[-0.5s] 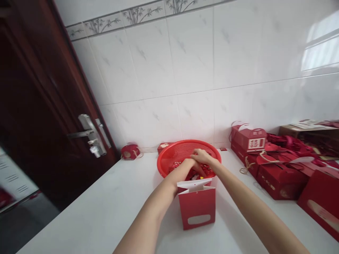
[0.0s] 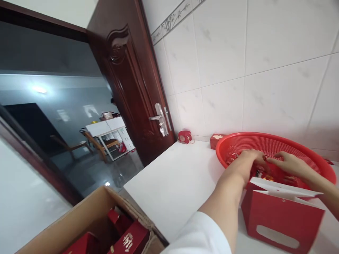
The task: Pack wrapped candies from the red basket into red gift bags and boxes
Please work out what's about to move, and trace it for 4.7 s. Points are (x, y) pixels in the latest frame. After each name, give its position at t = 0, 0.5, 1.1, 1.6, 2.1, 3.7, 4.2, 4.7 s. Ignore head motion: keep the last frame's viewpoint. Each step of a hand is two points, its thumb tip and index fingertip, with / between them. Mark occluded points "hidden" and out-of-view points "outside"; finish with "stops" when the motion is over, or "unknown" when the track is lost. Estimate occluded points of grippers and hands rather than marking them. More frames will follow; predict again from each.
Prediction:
red candy packet with gold print: hidden (264, 148) (272, 145) (270, 147) (281, 146) (270, 170) stops
left hand: (271, 173)/(264, 167) (280, 143)/(267, 144) (274, 140)/(265, 140) (268, 147)/(261, 146) (272, 144)/(264, 145) unknown

